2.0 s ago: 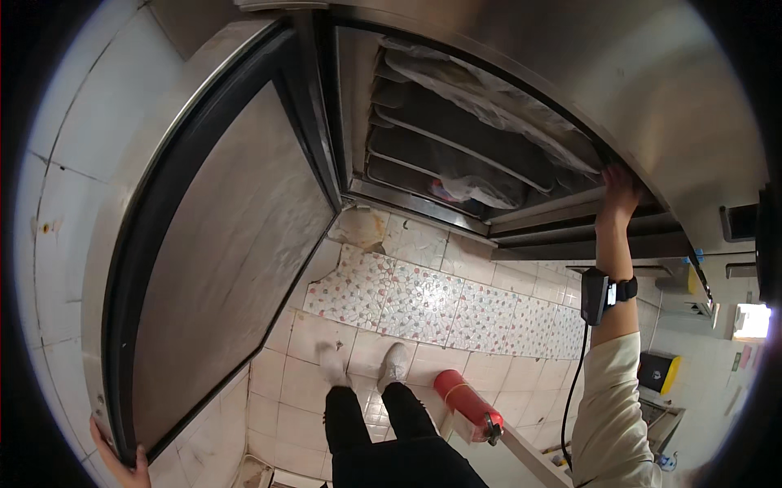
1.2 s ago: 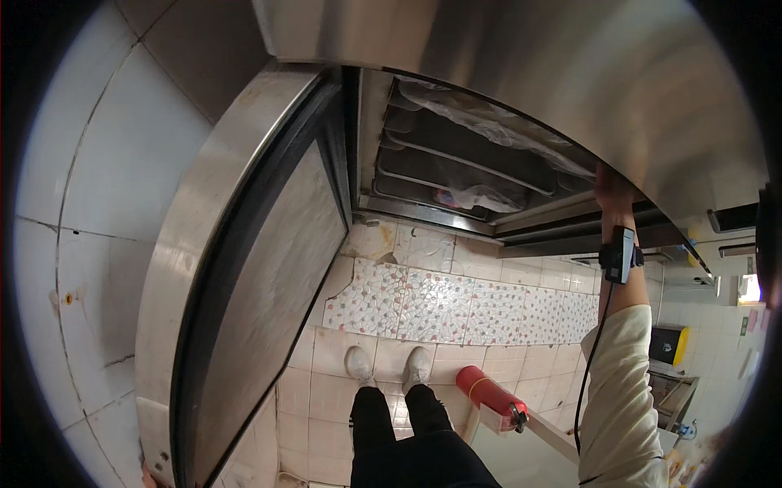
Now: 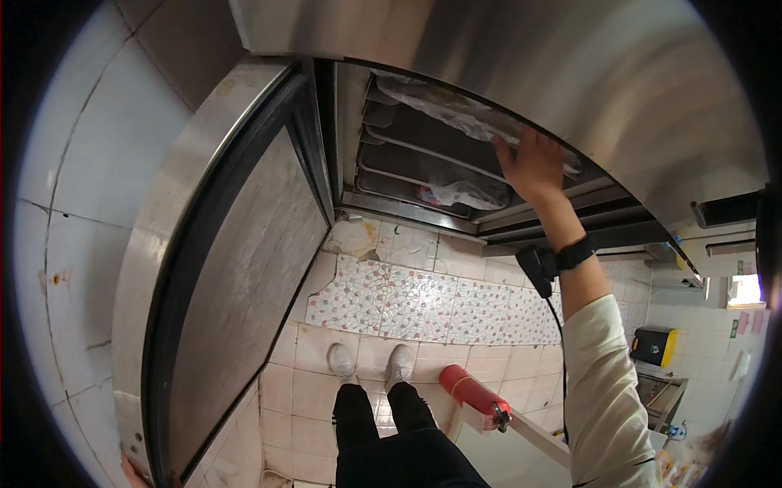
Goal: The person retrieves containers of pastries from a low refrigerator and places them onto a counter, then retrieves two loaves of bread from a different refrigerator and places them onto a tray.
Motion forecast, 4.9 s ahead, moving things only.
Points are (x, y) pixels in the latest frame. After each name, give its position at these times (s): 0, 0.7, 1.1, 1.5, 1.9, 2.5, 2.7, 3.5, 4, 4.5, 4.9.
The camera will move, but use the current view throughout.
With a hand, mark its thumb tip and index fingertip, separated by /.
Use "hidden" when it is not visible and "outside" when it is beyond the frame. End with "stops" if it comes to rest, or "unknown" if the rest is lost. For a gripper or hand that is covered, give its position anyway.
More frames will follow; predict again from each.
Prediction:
stainless steel fridge door with black gasket: (227, 268) (246, 281) (241, 275) (232, 247) stops
metal baking tray covered in plastic film: (467, 115) hidden hidden hidden hidden hidden hidden hidden hidden hidden (476, 199)
left hand: (172, 473)/(126, 453) (174, 465)/(131, 439) (163, 459)/(112, 435) (390, 373)/(400, 317) (350, 174)/(362, 163) (322, 130)/(330, 120) (344, 133)/(359, 129) (342, 152)/(353, 151) (332, 150)/(337, 151) (337, 157)/(331, 150) (353, 171)/(352, 151)
right hand: (500, 139)/(525, 118) (483, 296)/(485, 277) (508, 420)/(507, 418) (480, 423)/(478, 419) (534, 322)/(525, 314) (549, 194)/(540, 197) (548, 196)/(540, 200) (553, 182)/(545, 185) (553, 174)/(545, 178) (552, 174)/(544, 176) (559, 241)/(550, 249)

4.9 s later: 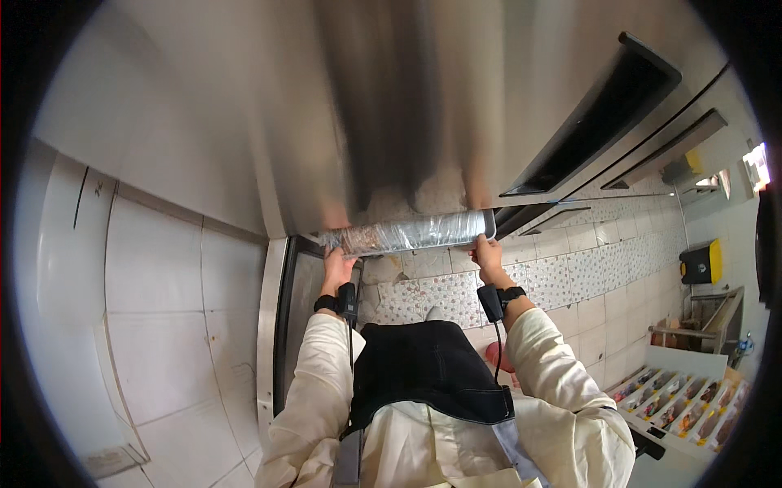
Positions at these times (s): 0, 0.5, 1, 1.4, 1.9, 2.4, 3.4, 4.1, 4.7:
metal baking tray covered in plastic film: (409, 229) (409, 231) (413, 217) (412, 216) (411, 216) (412, 206) (430, 210) (421, 200) (395, 213)
square brown loaf with sparse seeds: hidden hidden (453, 177) (452, 181) (450, 190) (446, 188) (439, 185) (433, 192) (442, 194)
square brown loaf with dense seeds: (367, 242) (363, 245) (363, 246) (367, 253) (364, 258) (363, 255) (362, 262) (363, 269) (371, 255)
left hand: (342, 242)/(339, 231) (348, 266)/(358, 260) (344, 272)/(353, 277) (345, 277)/(350, 281) (340, 263)/(347, 265) (338, 264)/(344, 267) (325, 277)/(329, 274) (326, 287)/(330, 282) (336, 291)/(340, 291)
right hand: (479, 228)/(476, 236) (485, 253)/(483, 260) (486, 258)/(487, 264) (481, 268)/(479, 277) (476, 276)/(472, 286) (474, 272)/(470, 283) (470, 277)/(464, 291) (469, 282)/(466, 291) (465, 220)/(464, 220)

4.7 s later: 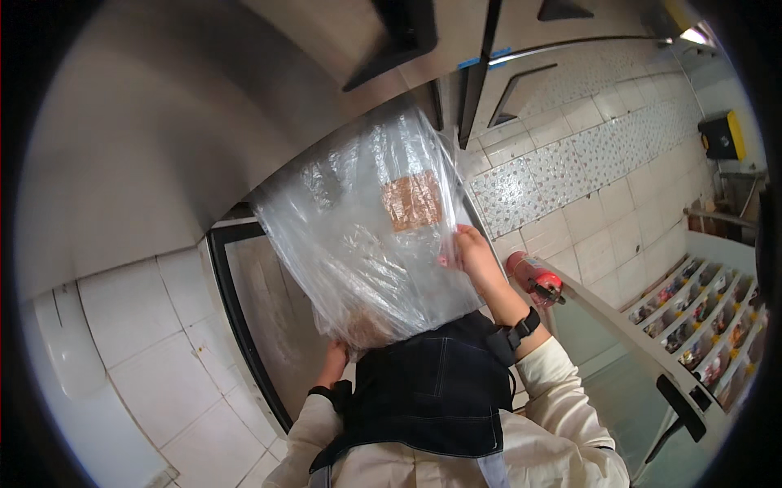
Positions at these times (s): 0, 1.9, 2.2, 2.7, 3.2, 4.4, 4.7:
metal baking tray covered in plastic film: (363, 226) (378, 216) (391, 220) (354, 256) stops
square brown loaf with sparse seeds: (412, 201) (502, 327) (462, 291) (373, 334) (348, 345) (334, 331) (333, 336)
left hand: (345, 338)/(349, 333) (345, 324)/(353, 319) (328, 326)/(336, 313) (308, 366)/(266, 341) (333, 370)/(319, 326) (318, 347)/(327, 323) (317, 353)/(327, 327)
right hand: (457, 234)/(455, 225) (563, 322)/(468, 298) (478, 295)/(463, 269) (391, 361)/(364, 303) (374, 372)/(318, 347) (385, 311)/(356, 280) (390, 328)/(353, 298)

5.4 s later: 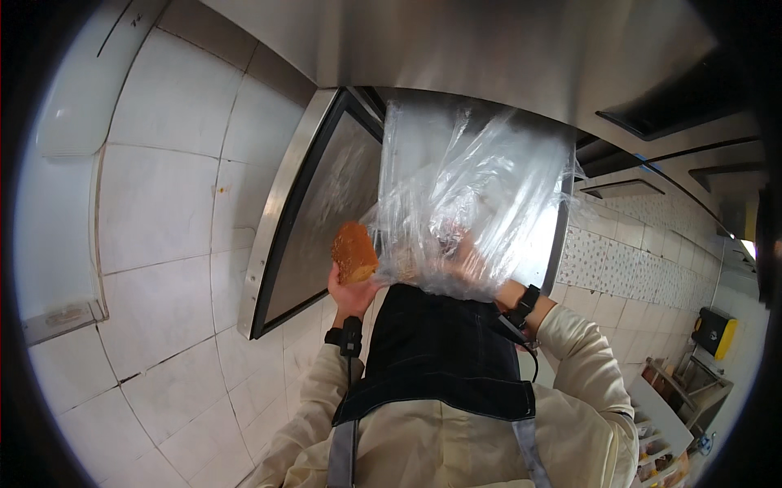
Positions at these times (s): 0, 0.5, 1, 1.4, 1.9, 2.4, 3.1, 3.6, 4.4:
metal baking tray covered in plastic film: (474, 195) (474, 195) (476, 179) (487, 155) (487, 124) (514, 133) stops
square brown loaf with sparse seeds: (354, 251) (351, 244) (350, 222) (356, 174) (383, 153) (446, 222) (674, 257) (716, 292) (746, 274)
square brown loaf with dense seeds: (412, 260) (413, 248) (514, 217) (601, 254) (627, 272) (637, 339) (689, 347) (699, 372) (727, 363)
left hand: (334, 258)/(359, 240) (332, 251)/(357, 231) (331, 231)/(353, 209) (338, 181)/(354, 163) (369, 163)/(379, 139) (423, 205)/(441, 193) (672, 240)/(670, 233) (722, 283)/(716, 280) (748, 266)/(743, 263)
right hand: (442, 242)/(437, 228) (427, 221)/(399, 231) (527, 229)/(536, 205) (603, 285)/(624, 252) (622, 311)/(658, 267) (618, 375)/(683, 311) (674, 378)/(687, 356) (687, 391)/(689, 382) (722, 376)/(724, 367)

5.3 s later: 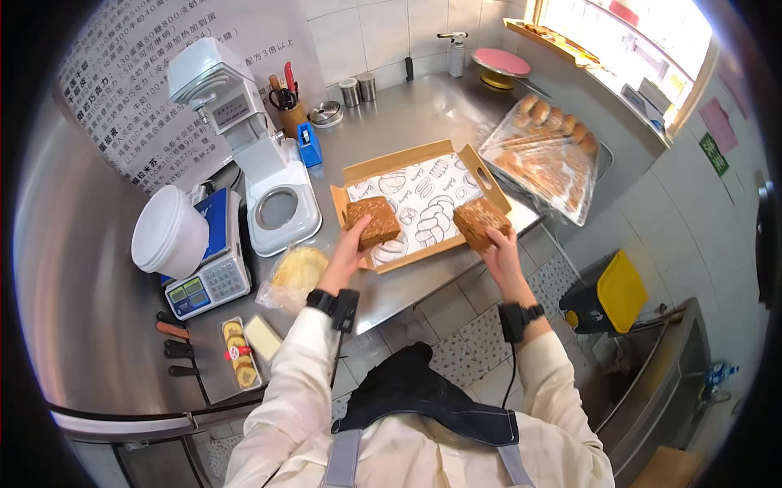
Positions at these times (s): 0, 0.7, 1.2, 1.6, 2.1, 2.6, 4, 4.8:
metal baking tray covered in plastic film: (131, 441) (131, 441) (131, 441) (131, 441) (131, 441) (131, 441) (144, 431) (143, 431)
square brown loaf with sparse seeds: (371, 222) (373, 207) (377, 203) (377, 203) (377, 203) hidden hidden hidden
square brown loaf with dense seeds: (481, 223) (441, 189) (443, 183) (443, 183) hidden hidden hidden hidden
left hand: (366, 215)/(370, 213) (368, 205)/(348, 215) (394, 255)/(377, 225) (370, 424)/(344, 420) outside outside (133, 439)/(138, 436) (133, 458)/(134, 453)
right hand: (491, 227)/(497, 216) (442, 194)/(460, 189) (426, 228)/(409, 218) (359, 423)/(353, 435) (297, 421)/(290, 418) (200, 483)/(199, 485) (155, 443)/(156, 440) (158, 464)/(156, 462)

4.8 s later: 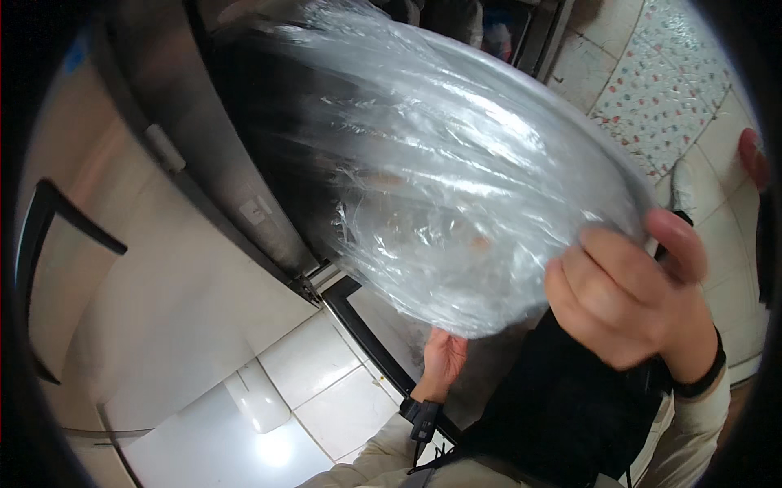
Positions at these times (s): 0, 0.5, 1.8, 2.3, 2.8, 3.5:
metal baking tray covered in plastic film: (440, 177) (432, 194) (358, 120) (324, 124) (317, 119) (297, 128)
left hand: (442, 324)/(444, 304) (464, 339)/(474, 327) (358, 270)/(374, 238) (343, 225)/(345, 204) (344, 224)/(346, 207) (328, 243)/(329, 221)
right hand: (588, 284)/(578, 275) (631, 301)/(619, 309) (392, 84)/(359, 17) (299, 122)/(318, 40) (301, 157)/(324, 82) (271, 159)/(292, 105)

